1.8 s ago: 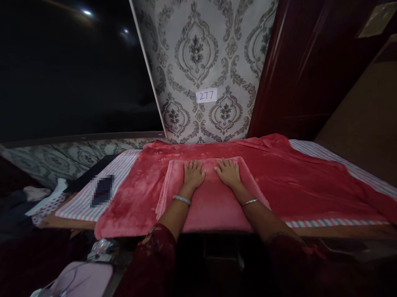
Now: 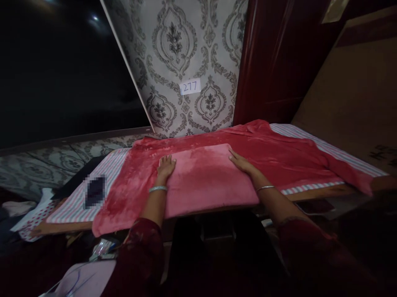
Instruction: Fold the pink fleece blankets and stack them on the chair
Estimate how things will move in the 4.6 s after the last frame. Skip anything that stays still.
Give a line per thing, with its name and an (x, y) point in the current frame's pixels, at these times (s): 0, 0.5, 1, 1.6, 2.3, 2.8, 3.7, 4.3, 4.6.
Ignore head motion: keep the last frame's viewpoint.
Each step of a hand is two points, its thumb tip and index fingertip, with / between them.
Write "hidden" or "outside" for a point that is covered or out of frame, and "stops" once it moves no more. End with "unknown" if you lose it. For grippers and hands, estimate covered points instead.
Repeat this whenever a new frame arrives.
folded pink fleece blanket: (206, 177) (203, 179) (202, 176) (202, 167) stops
left hand: (172, 160)/(170, 156) (161, 181)/(154, 176) unknown
right hand: (229, 157)/(229, 150) (243, 172)/(242, 166) (232, 160)/(229, 149) (242, 165)/(239, 163) (246, 177)/(248, 175) (246, 177)/(245, 180) (247, 176)/(247, 179) (252, 175)/(252, 180) (248, 177)/(249, 180)

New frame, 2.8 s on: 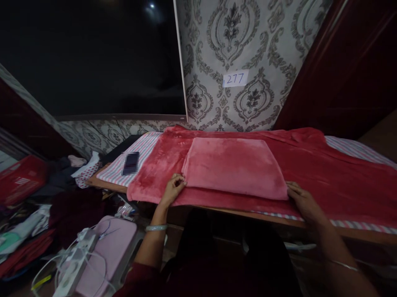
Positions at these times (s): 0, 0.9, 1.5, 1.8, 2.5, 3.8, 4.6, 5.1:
left hand: (188, 182)/(185, 183) (189, 179)/(185, 179) (187, 179)/(184, 182) (185, 178)/(183, 180) (187, 171)/(183, 174) (186, 153)/(187, 157) (188, 144)/(190, 149) (194, 140)/(192, 144)
right hand: (281, 187)/(278, 189) (285, 187)/(281, 189) (291, 186)/(289, 192) (284, 187)/(284, 191) (287, 181)/(282, 187) (278, 167)/(278, 175) (267, 152)/(270, 160) unknown

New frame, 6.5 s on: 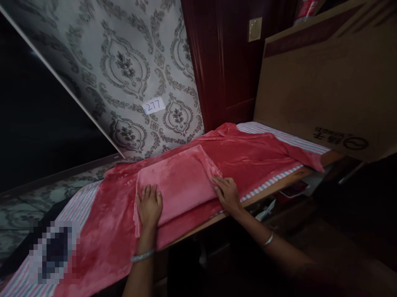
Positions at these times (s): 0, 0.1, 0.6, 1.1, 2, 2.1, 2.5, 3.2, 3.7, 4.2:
left hand: (158, 193)/(155, 186) (157, 193)/(155, 186) (157, 193)/(155, 186) (157, 193)/(155, 186) (159, 196)/(158, 188) (159, 197)/(158, 189) (142, 215)/(141, 205) (139, 214)/(140, 211) (142, 209)/(141, 211) (140, 217)/(139, 216)
right hand: (216, 187)/(211, 180) (221, 184)/(214, 180) (221, 179)/(220, 180) (225, 175)/(220, 172) (223, 180)/(222, 180) (224, 181)/(223, 182) (224, 183)/(225, 184) stops

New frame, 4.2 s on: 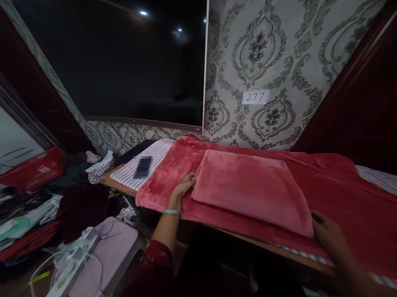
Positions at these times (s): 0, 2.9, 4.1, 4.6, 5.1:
left hand: (202, 181)/(198, 180) (203, 179)/(200, 182) (199, 176)/(197, 179) (203, 168)/(201, 170) (201, 175)/(198, 178)
right hand: (307, 216)/(306, 218) (305, 213)/(301, 213) (306, 203)/(302, 205) (288, 195)/(287, 196) (300, 203)/(297, 201)

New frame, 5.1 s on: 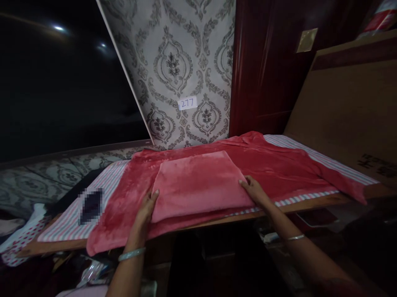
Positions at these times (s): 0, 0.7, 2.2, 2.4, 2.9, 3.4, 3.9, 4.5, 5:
left hand: (160, 189)/(159, 194) (178, 185)/(173, 176) (179, 169)/(174, 165) (185, 166)/(180, 161) (195, 171)/(194, 165) (183, 169)/(179, 164) (178, 171)/(175, 166) unknown
right hand: (238, 179)/(238, 178) (218, 177)/(220, 168) (212, 163)/(213, 158) (206, 162)/(206, 157) (200, 170)/(199, 164) (207, 165)/(206, 160) (211, 167)/(210, 160) (234, 176)/(233, 170) (235, 176)/(233, 174)

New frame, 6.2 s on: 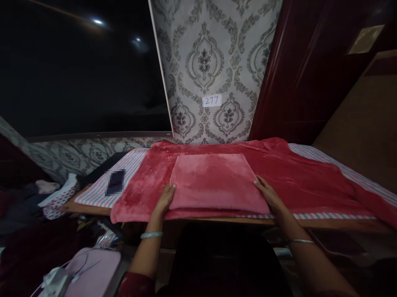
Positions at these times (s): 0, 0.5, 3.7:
folded pink fleece blanket: (215, 181) (209, 180) (221, 188)
right hand: (252, 180)/(252, 175) (249, 181)/(254, 172) (242, 165)/(242, 170)

